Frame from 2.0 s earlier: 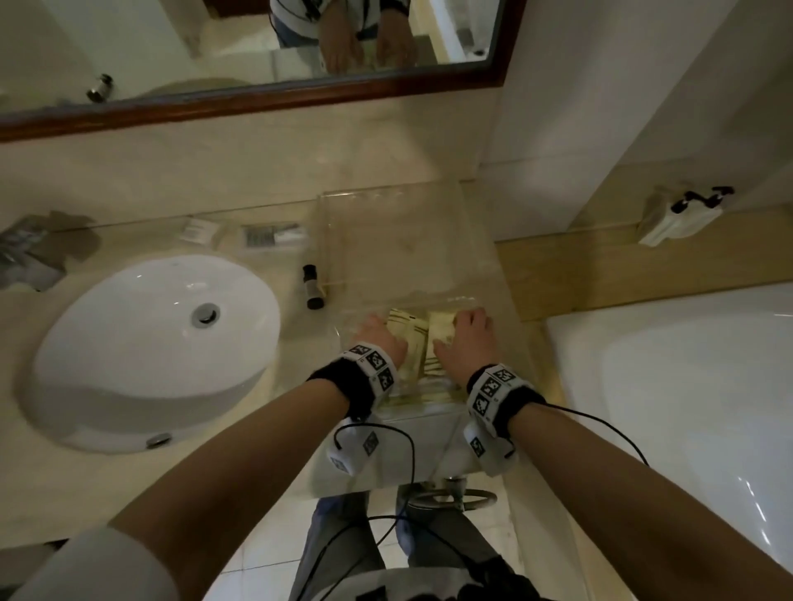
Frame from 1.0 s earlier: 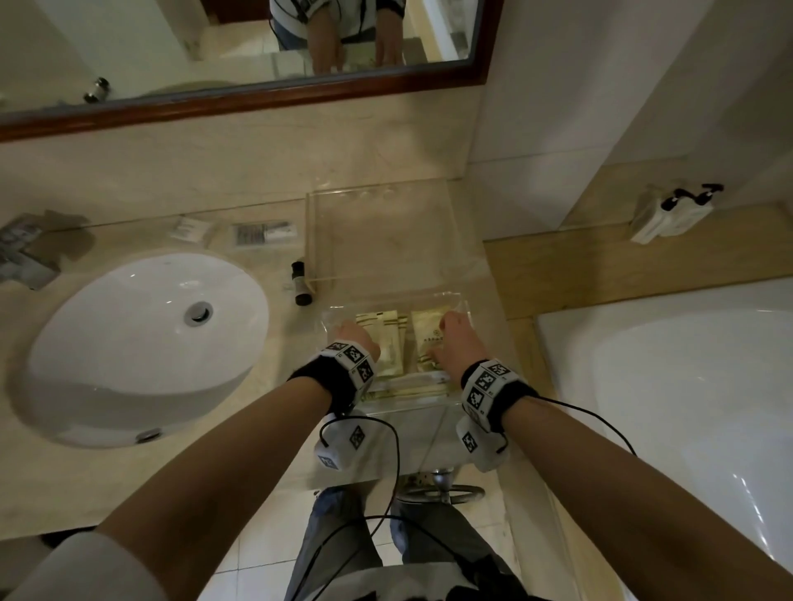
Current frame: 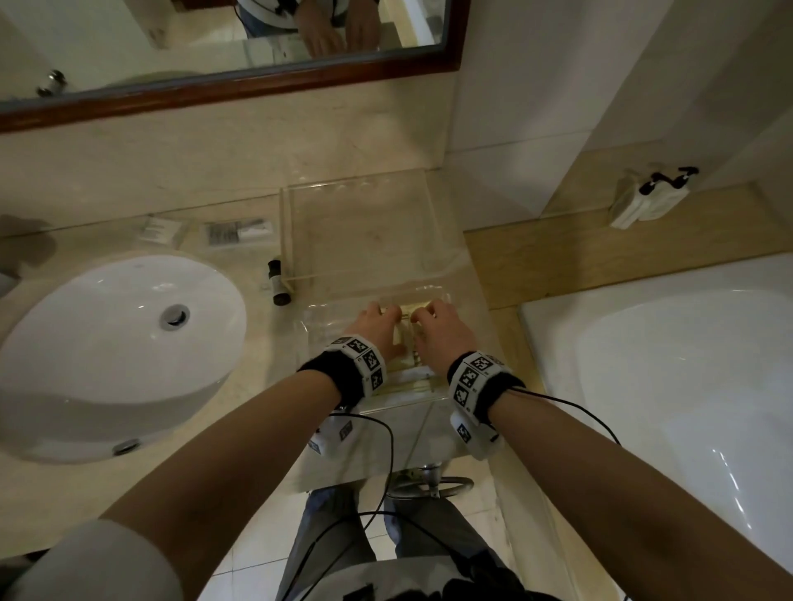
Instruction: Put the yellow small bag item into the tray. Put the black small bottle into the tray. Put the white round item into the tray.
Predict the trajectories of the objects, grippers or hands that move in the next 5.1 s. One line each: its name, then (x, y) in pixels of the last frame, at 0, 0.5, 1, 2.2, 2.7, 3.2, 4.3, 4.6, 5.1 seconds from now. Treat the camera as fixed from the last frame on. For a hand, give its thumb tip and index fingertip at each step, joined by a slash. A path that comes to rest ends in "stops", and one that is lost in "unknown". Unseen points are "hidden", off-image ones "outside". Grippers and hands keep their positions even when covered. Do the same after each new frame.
yellow sachet: (423, 332) (419, 329) (432, 317) stops
small black bottle: (279, 281) (279, 281) (273, 282) (82, 353) (56, 363) (318, 286) (323, 358) stops
small black bottle: hidden hidden outside outside outside (247, 325) (333, 374) stops
left hand: (405, 346)/(397, 317) (404, 344)/(390, 319) (251, 313)/(255, 303) outside outside (271, 328)/(258, 328) (296, 352)/(296, 349) (239, 342)/(240, 334) (21, 370)/(34, 359)
right hand: (417, 329)/(416, 315) (414, 324)/(416, 314) (275, 293)/(280, 276) (51, 368)/(96, 343) (37, 379)/(67, 366) (293, 286)/(308, 282) (319, 341)/(325, 346) (267, 301)/(272, 306) (64, 350)/(87, 356)

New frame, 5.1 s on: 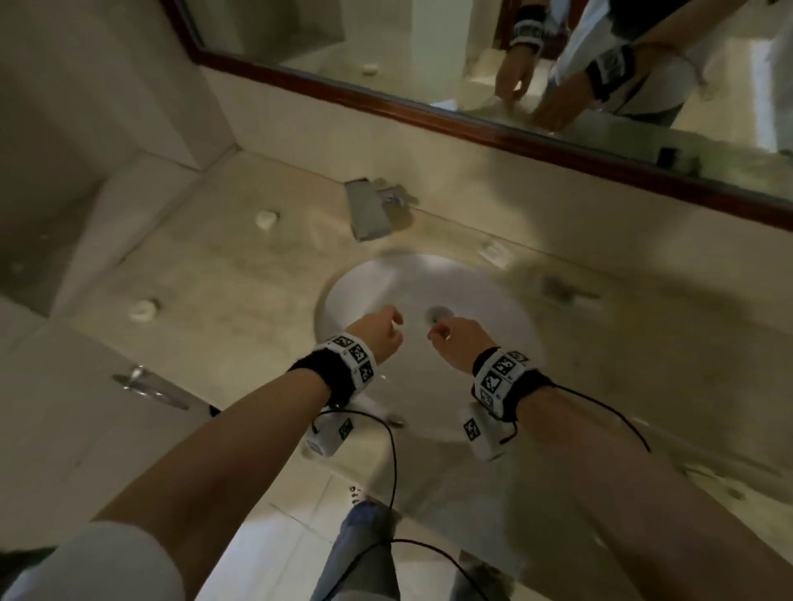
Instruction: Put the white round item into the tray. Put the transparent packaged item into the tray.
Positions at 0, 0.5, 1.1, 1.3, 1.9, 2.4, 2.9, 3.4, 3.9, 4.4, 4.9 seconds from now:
white round soap: (144, 310) (152, 308) (162, 306) (178, 295) (294, 296) (525, 379) (640, 451) (643, 462) (634, 453) stops
white round soap: (266, 219) (266, 219) (266, 219) (262, 221) (301, 271) (578, 369) (674, 467) (662, 469) stops
left hand: (398, 327)/(399, 319) (158, 311)/(154, 292) (165, 306)/(151, 296) (181, 298)/(172, 286) (298, 303)/(296, 290) (545, 400)/(543, 383) (646, 470)/(647, 435) (655, 468)/(650, 451) (639, 461)/(649, 432) (637, 465)/(657, 445) (648, 465)/(661, 444)
right hand: (435, 332)/(436, 342) (253, 274)/(257, 276) (269, 226)/(288, 200) (259, 228)/(261, 211) (289, 278)/(292, 269) (551, 368)/(556, 357) (675, 481)/(677, 461) (678, 473)/(669, 467) (676, 466)/(670, 457) (686, 471)/(674, 463) (677, 469)/(671, 456)

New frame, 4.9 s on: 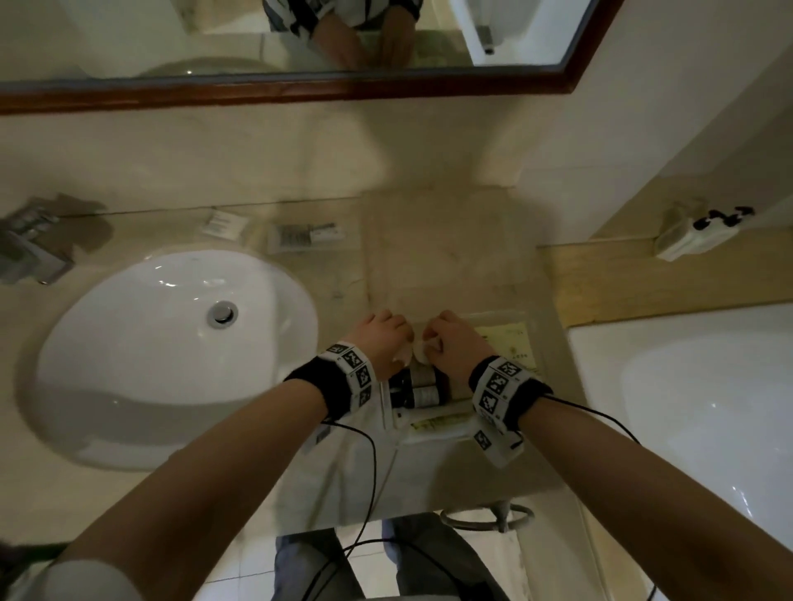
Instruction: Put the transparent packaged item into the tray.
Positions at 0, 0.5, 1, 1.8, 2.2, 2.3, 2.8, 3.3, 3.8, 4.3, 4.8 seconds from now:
small clear packet with white contents: (226, 224) (226, 224) (233, 227) (299, 273) (423, 359) (425, 353) (431, 350) (426, 355) (433, 350) (459, 342) (518, 352)
long clear packet with dark contents: (309, 235) (309, 235) (309, 238) (335, 226) (455, 285) (468, 296) (486, 313) (477, 330) (501, 328) (519, 310) (556, 307)
left hand: (407, 356)/(414, 330) (273, 265)/(266, 254) (223, 232)/(231, 209) (294, 258)/(286, 257) (419, 353)/(419, 332) (420, 348)/(422, 323) (425, 358)/(420, 340) (433, 346)/(430, 317) (425, 351)/(417, 326) (452, 343)/(442, 324) (508, 348)/(498, 340)
right hand: (428, 345)/(425, 336) (328, 249)/(327, 242) (315, 235)/(320, 220) (321, 228)/(346, 226) (442, 292)/(470, 291) (460, 305)/(488, 303) (478, 328)/(499, 321) (480, 348)/(487, 334) (499, 339)/(509, 329) (519, 322)/(534, 313) (552, 317)/(577, 319)

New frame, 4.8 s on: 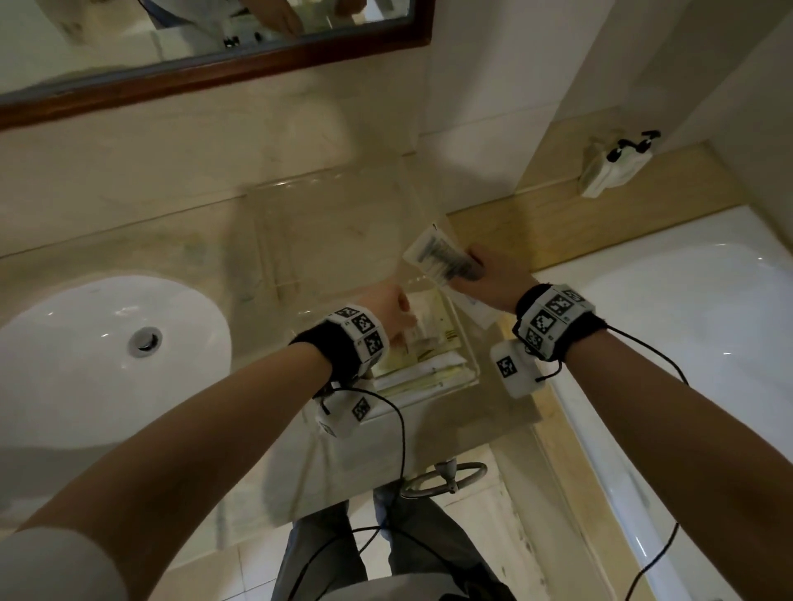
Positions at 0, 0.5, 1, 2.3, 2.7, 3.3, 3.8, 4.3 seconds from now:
small clear packet with white contents: (423, 318) (431, 326) (428, 302) (428, 302) (428, 302) (428, 302) hidden hidden
long clear packet with dark contents: (451, 266) (441, 267) (366, 294) (347, 333) (338, 302) (353, 318) (352, 320) (350, 327)
left hand: (416, 317)/(407, 310) (413, 314)/(413, 307) (350, 292)/(339, 268) (325, 350)/(310, 321) (342, 299)/(326, 277) (339, 328)/(322, 301) (332, 342)/(323, 318) (331, 335)/(324, 316)
right hand: (448, 277)/(468, 274) (434, 282)/(447, 276) (365, 319)/(366, 306) (359, 336)/(362, 301) (342, 316)/(338, 305) (356, 317)/(354, 319) (373, 305)/(386, 304) (370, 308)/(372, 307)

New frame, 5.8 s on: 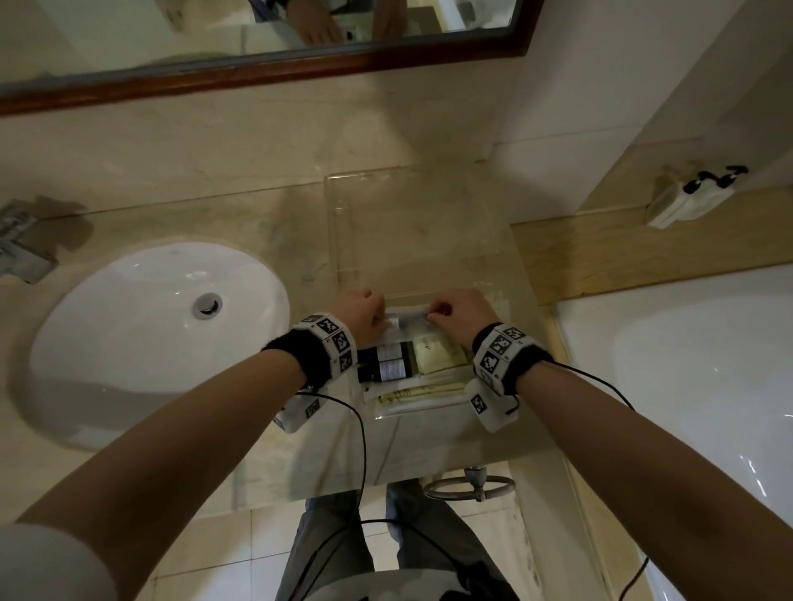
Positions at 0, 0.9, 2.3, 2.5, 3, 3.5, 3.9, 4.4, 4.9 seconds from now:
left hand: (390, 318)/(377, 311) (433, 362)/(445, 327) (445, 338)/(458, 315) (429, 344)/(429, 342) (418, 364)/(416, 364) (415, 335)/(414, 298) (431, 352)/(427, 303) (413, 344)/(397, 299) (395, 351)/(392, 306)
right hand: (429, 313)/(430, 313) (475, 337)/(475, 314) (479, 328)/(474, 323) (471, 362)/(468, 358) (464, 366)/(462, 362) (468, 338)/(471, 312) (471, 330)/(470, 310) (434, 334)/(432, 293) (422, 347)/(417, 309)

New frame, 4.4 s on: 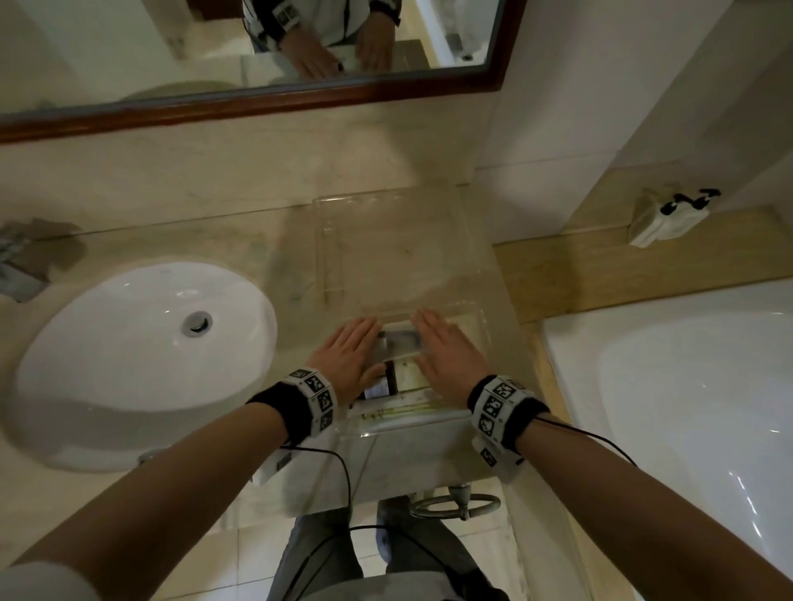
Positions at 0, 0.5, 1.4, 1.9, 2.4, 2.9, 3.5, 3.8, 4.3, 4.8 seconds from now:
left hand: (394, 362)/(381, 318) (376, 369)/(376, 325) (424, 385)/(396, 328) (426, 385)/(397, 329) (427, 386)/(395, 329) (424, 387)/(396, 331) (404, 369)/(380, 327) (348, 349)/(325, 333) (337, 373)/(332, 372) (330, 367)/(330, 371)
right hand: (416, 352)/(415, 312) (405, 365)/(400, 328) (422, 362)/(441, 321) (427, 360)/(442, 319) (433, 357)/(437, 321) (438, 361)/(451, 318) (441, 353)/(452, 316) (479, 342)/(487, 326) (487, 354)/(485, 356) (487, 342)/(484, 347)

